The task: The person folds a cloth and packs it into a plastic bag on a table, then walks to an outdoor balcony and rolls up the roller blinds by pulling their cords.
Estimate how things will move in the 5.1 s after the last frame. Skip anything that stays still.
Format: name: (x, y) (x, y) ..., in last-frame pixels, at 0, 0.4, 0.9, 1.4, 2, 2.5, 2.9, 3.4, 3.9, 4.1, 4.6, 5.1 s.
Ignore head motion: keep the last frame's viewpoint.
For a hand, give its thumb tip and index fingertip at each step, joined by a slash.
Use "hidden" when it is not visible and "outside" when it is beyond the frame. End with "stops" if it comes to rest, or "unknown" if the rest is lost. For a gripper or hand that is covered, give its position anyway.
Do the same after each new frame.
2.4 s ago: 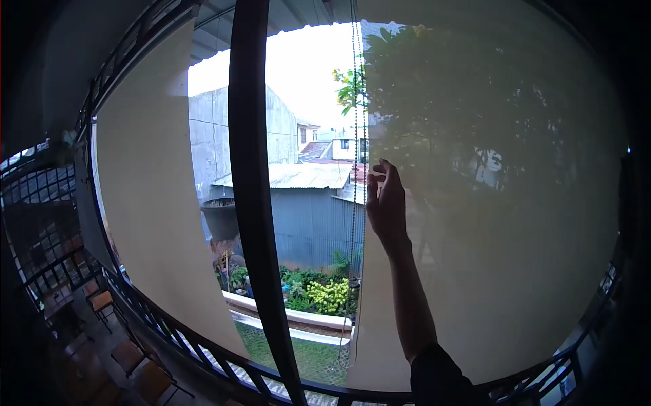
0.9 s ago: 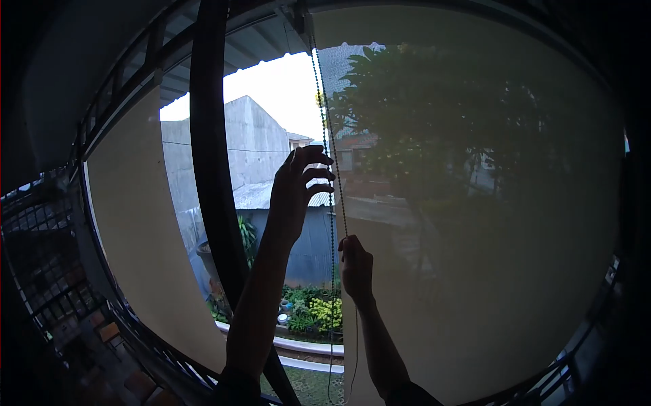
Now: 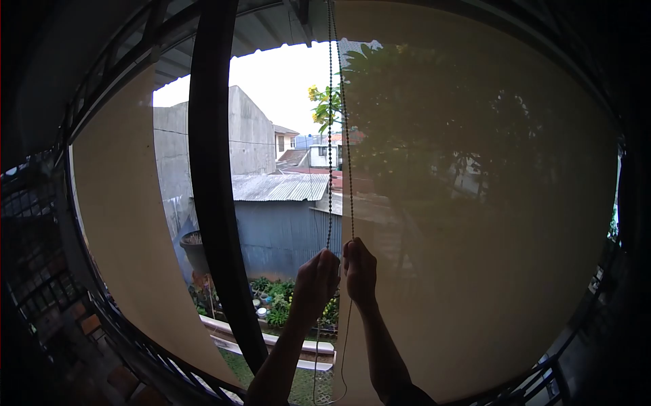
beige roller blind: (476, 203) (476, 203) (476, 203) (476, 203) (476, 203) (476, 203) (478, 206) (472, 213) (470, 209) (471, 206) (479, 179) (479, 146)
beaded blind pull cord: (339, 208) (332, 202) (324, 204) (324, 201) (322, 207) (324, 208) (327, 208) (337, 222) (340, 230) (335, 233) (336, 208) (333, 206)
left hand: (325, 248)/(333, 273) (320, 233)/(328, 258) (315, 191)/(330, 211) (309, 185)/(322, 206) (308, 191)/(319, 212) (305, 190)/(319, 211) (307, 232)/(309, 259) (322, 304)/(330, 320) (303, 332)/(320, 329) (324, 315)/(334, 308) (329, 283)/(336, 287) (325, 267)/(337, 275)
right hand: (352, 242)/(346, 256) (346, 264)/(341, 277) (344, 316)/(340, 325) (344, 306)/(338, 315) (338, 317)/(334, 324) (340, 294)/(331, 298) (344, 283)/(346, 268) (328, 255)/(317, 240) (327, 319)/(322, 324) (325, 345)/(322, 351) (318, 389)/(315, 388) (310, 401)/(312, 397)

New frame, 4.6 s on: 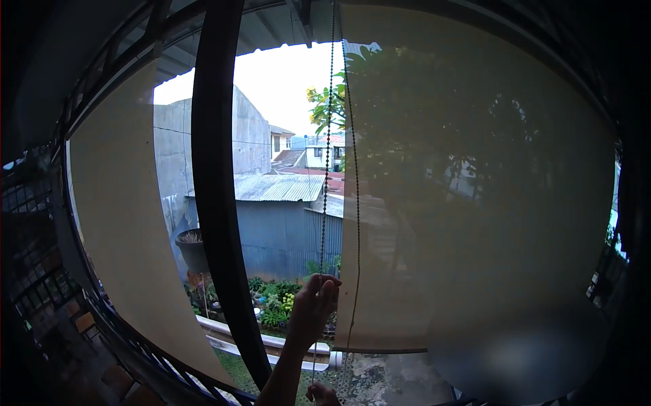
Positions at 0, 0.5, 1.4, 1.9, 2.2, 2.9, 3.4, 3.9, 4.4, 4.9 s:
beige roller blind: (476, 181) (476, 149) (479, 57) hidden hidden hidden hidden hidden hidden hidden
beaded blind pull cord: (334, 208) (332, 205) (338, 210) (327, 206) (327, 202) (351, 305) (369, 342) (376, 339) (376, 339) hidden
left hand: (330, 280)/(336, 285) (326, 264)/(338, 272) (317, 311)/(327, 326) (316, 356)/(318, 369) (309, 356)/(312, 369) outside outside outside outside outside
right hand: (316, 388)/(313, 386) (307, 399)/(309, 396) (321, 403)/(313, 397) (328, 396)/(321, 394) (335, 385)/(325, 383) (295, 401)/(288, 396) outside outside outside outside

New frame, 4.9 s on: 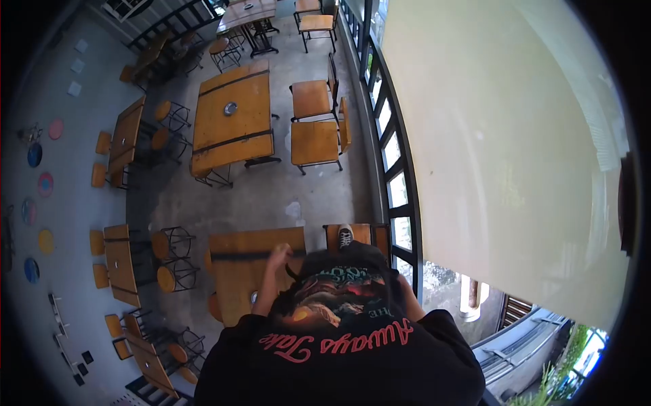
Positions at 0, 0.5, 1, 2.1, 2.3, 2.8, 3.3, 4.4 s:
left hand: (288, 242)/(291, 247) (269, 199)/(272, 204) (253, 67)/(254, 72) (305, 4)/(304, 9) (299, 12)/(299, 18) outside outside outside
right hand: (387, 274)/(387, 277) (356, 135)/(360, 136) (359, 53)/(361, 56) outside outside outside outside outside

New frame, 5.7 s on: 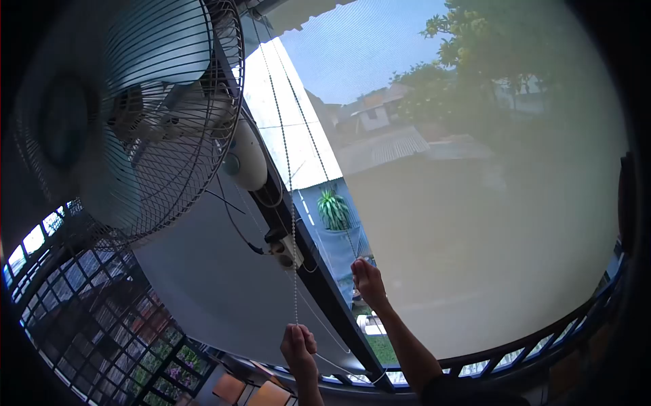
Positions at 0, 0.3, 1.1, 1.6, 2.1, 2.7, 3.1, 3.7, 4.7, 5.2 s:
beaded blind pull cord: (313, 208) (320, 199) (318, 207) (314, 214) (330, 211) (324, 213) (328, 200) (323, 200) (307, 187) (305, 188)
left hand: (293, 325)/(306, 335) (288, 318)/(305, 328) (321, 332)/(331, 342) (306, 330)/(320, 337) (305, 334)/(320, 339) (324, 325)/(339, 335) (335, 317)/(348, 328) (339, 311)/(350, 320) (322, 321)/(334, 331) (324, 313)/(336, 324)
right hand: (357, 261)/(355, 274) (365, 265)/(363, 278) (360, 248)/(358, 264) (372, 272)/(370, 285) (372, 276)/(365, 288) (369, 286)/(363, 295) (384, 276)/(380, 287) (375, 263)/(369, 267) outside outside

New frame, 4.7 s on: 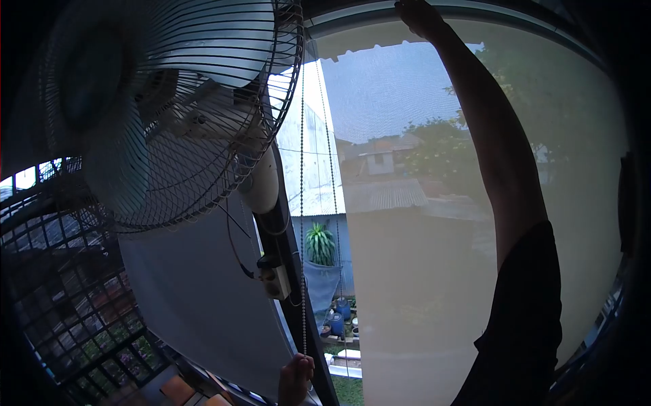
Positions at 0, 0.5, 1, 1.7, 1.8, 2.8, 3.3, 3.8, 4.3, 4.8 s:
beige roller blind: (468, 213) (468, 213) (468, 213) (468, 213) (468, 213) (468, 213) (474, 213) (485, 217) (486, 216) (492, 193)
beaded blind pull cord: (315, 223) (312, 223) (329, 216) (320, 232) (321, 235) (325, 228) (329, 233) (330, 234) (329, 238) (339, 240)
left hand: (302, 357)/(310, 369) (304, 350)/(314, 362) (301, 340)/(310, 350) (313, 360)/(321, 374) (312, 358)/(321, 373) (303, 380)/(310, 380) outside/(329, 405) outside (330, 365)/(331, 352) (334, 346)/(340, 344)
right hand: (405, 15)/(402, 11) (399, 8)/(401, 5) (398, 15)/(399, 12) (363, 81)/(371, 73) (348, 142)/(358, 134) (356, 233)/(351, 245) (354, 233)/(360, 214) (333, 268)/(325, 278) (337, 349)/(339, 348) (337, 390)/(338, 390)

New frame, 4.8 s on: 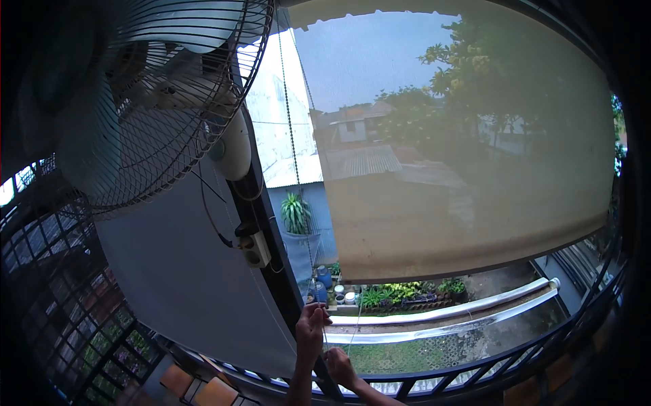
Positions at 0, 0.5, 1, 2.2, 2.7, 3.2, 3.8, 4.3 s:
beige roller blind: (463, 147) (445, 112) (434, 49) hidden hidden hidden hidden hidden
beaded blind pull cord: (313, 203) (314, 217) (303, 210) (305, 211) (313, 224) (302, 273) (318, 260) (316, 239)
left hand: (318, 309)/(324, 306) (314, 306)/(320, 305) (316, 337)/(321, 344) (332, 379)/(334, 378) (320, 382)/(323, 387) outside outside outside
right hand: (327, 355)/(328, 356) (328, 385)/(325, 380) (336, 402)/(331, 394) (328, 390)/(326, 387) (332, 397)/(331, 394) outside/(344, 405) (333, 371)/(334, 361) (340, 334)/(346, 322)

